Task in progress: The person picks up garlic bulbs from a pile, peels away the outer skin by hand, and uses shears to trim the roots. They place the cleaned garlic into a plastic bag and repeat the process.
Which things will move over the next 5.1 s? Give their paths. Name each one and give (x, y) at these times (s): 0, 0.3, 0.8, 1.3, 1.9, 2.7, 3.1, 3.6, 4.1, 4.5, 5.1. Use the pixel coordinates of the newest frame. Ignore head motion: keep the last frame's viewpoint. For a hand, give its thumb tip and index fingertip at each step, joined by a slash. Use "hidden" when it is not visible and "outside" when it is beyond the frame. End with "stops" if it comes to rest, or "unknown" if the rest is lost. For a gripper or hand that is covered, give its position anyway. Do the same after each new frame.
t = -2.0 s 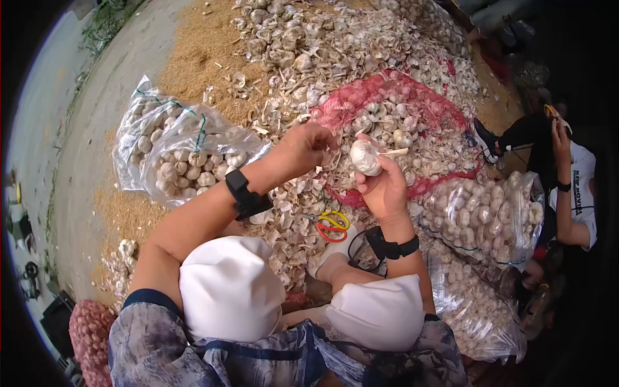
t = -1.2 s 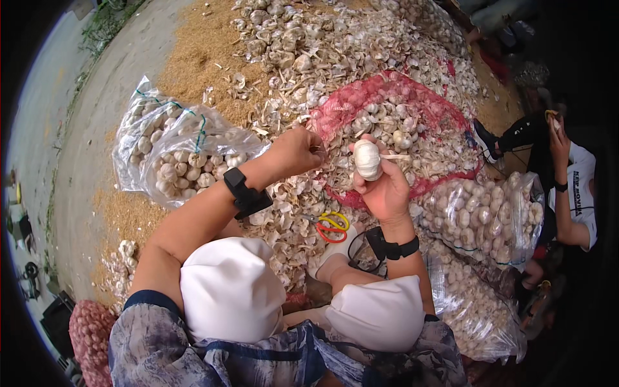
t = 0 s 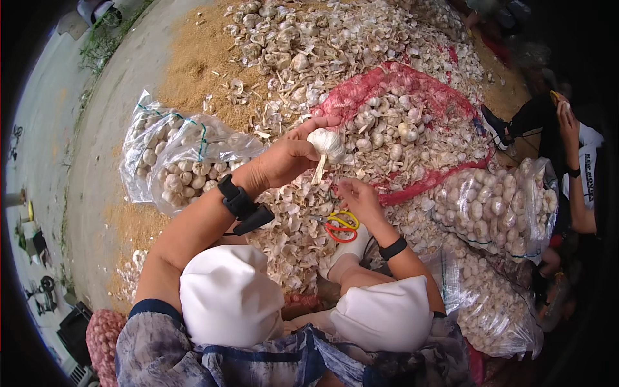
large white garlic bulb: (326, 145) (327, 164) (331, 170) (315, 154) (306, 147) (297, 164) (295, 171) (294, 181) (304, 191) (305, 187) (315, 197)
small garlic bulb: hidden hidden hidden hidden hidden hidden (359, 145) (359, 158) (335, 169) (334, 172) (334, 165)
yellow and orange shears: (339, 224) (339, 224) (339, 224) (332, 223) (359, 196) (337, 210) (332, 225) stops
left hand: (315, 158)/(337, 122) (315, 167)/(338, 129) (314, 178)/(337, 130) (318, 146)/(330, 137) (305, 145)/(313, 132) (307, 151)/(310, 155) (307, 151)/(312, 159) (311, 152)/(318, 149) (333, 168)/(330, 165) (325, 161)/(325, 164) (338, 176)/(339, 164)
right hand: (335, 194)/(335, 188) (344, 154)/(338, 152) (341, 155)/(335, 154) (338, 227)/(336, 215) (338, 205)/(353, 175) (329, 213)/(337, 202) (361, 163)/(355, 146) (354, 159)/(358, 148) (340, 178)/(358, 136) (340, 174)/(335, 156) (348, 168)/(341, 158)

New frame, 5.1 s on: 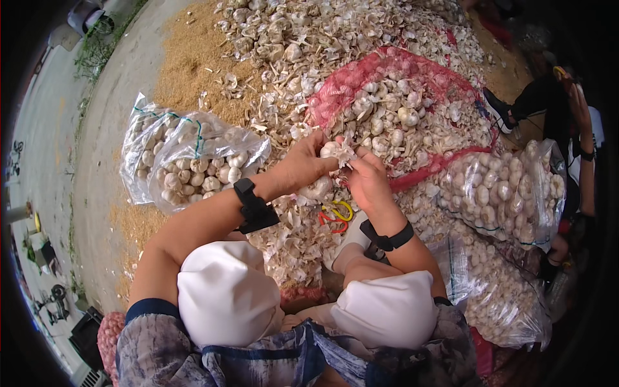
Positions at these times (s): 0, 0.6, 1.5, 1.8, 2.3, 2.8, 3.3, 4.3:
small garlic bulb: (334, 153) (325, 152) (330, 161) (333, 164) (332, 163) (334, 167) (335, 161) hidden
left hand: (339, 165)/(340, 152) (335, 165)/(336, 150) (327, 149)/(331, 155) (326, 149)/(329, 152) (341, 168)/(347, 158) (337, 178)/(344, 163) (333, 160)/(341, 152) (207, 185)/(206, 172)
right hand: (348, 156)/(341, 146) (347, 161)/(347, 147) (328, 170)/(328, 150) (333, 170)/(330, 148) (352, 155)/(348, 149) (350, 155)/(353, 152) (350, 152)/(349, 154) (352, 169)/(351, 170)

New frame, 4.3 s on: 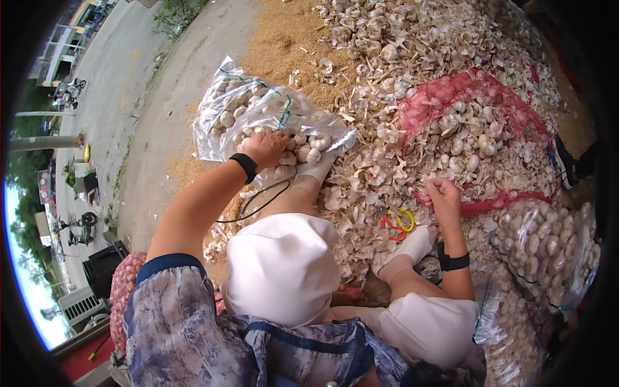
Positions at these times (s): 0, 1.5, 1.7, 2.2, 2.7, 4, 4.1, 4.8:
clear plastic bag of garlic: (266, 121) (266, 121) (278, 123) (263, 129) (232, 128) (265, 135) (271, 136) (239, 125)
tan garlic bulb: hidden (439, 166) (419, 188) hidden hidden (407, 204) (407, 204) hidden
papery garlic bulb: hidden hidden hidden hidden hidden (450, 181) (450, 181) (475, 192)
left hand: (285, 158)/(286, 146) (287, 136)/(295, 108) (268, 145)/(271, 119) (254, 175)/(253, 169) (183, 150)/(183, 148) (272, 182)/(267, 159) (276, 186)/(272, 166) (467, 217)/(455, 170)
right hand: (428, 183)/(427, 183) (458, 157)/(431, 155) (426, 176)/(417, 178) (362, 157)/(367, 125) (310, 109)/(327, 120) (451, 181)/(450, 181) (444, 183)/(444, 183) (463, 216)/(478, 168)

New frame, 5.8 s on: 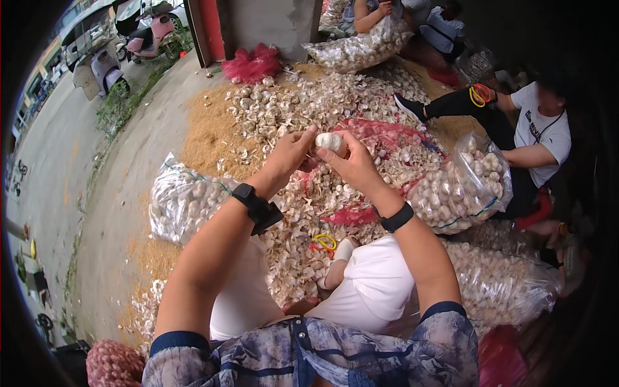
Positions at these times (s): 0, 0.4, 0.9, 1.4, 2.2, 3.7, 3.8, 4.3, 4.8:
papery garlic bulb: (329, 144) (326, 148) (336, 141) (338, 139) (331, 153) (341, 143) (340, 143) (350, 196) hidden
left hand: (319, 134)/(322, 147) (315, 137)/(323, 151) (323, 145)/(318, 132) (320, 144)/(315, 144) (319, 153)/(317, 157) (333, 141)/(328, 136) (332, 141)/(327, 136) (313, 235)/(318, 219) (324, 227)/(339, 212)
right hand: (320, 154)/(326, 140) (320, 156)/(324, 136) (331, 155)/(333, 125) (340, 144)/(339, 122) (329, 149)/(332, 136) (356, 130)/(340, 132) (356, 130)/(340, 134) (346, 177)/(347, 180) (382, 175)/(384, 175)

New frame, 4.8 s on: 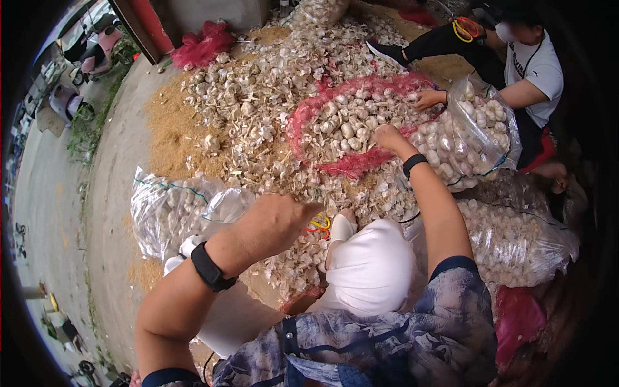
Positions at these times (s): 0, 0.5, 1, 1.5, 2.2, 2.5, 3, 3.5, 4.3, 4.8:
white garlic bulb with stem: hidden hidden (315, 142) (313, 130) (324, 149) (312, 155) (310, 153) (324, 157) (314, 151) (318, 143)
left hand: (304, 230)/(319, 206) (299, 238)/(301, 211) (296, 169)/(278, 139) (294, 134)/(294, 149) (305, 154)/(313, 130) (302, 147)/(298, 142) (296, 145)/(293, 147) (307, 153)/(303, 152) (295, 138)/(294, 146) (280, 136)/(278, 131)
right hand: (369, 136)/(372, 135) (338, 144)/(325, 132) (319, 129)/(304, 141) (299, 139)/(306, 126) (333, 106)/(311, 148) (319, 116)/(308, 163) (311, 119)/(295, 148) (329, 109)/(308, 161) (313, 127)/(304, 145) (328, 115)/(306, 145)

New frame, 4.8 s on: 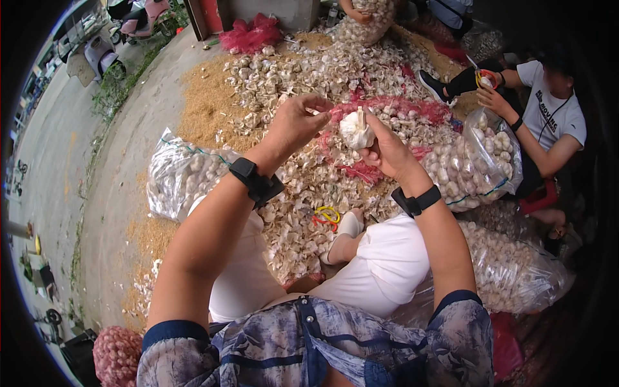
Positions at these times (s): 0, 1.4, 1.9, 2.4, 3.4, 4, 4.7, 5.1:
white garlic bulb with stem: (357, 130) (361, 122) (358, 113) (356, 116) (355, 115) (360, 111) (357, 116) (365, 112)
left hand: (327, 118)/(324, 115) (349, 131)/(340, 126) (351, 119)/(351, 101) (347, 118)/(342, 104) (346, 116)/(342, 117) (349, 121)/(343, 109) (345, 126)/(344, 120) (357, 154)/(357, 148)
right hand: (370, 109)/(346, 130) (349, 135)/(367, 113) (348, 126)/(355, 91) (370, 109)/(353, 93) (368, 110)/(351, 96) (374, 104)/(357, 93) (369, 107)/(351, 110) (380, 101)/(362, 108)

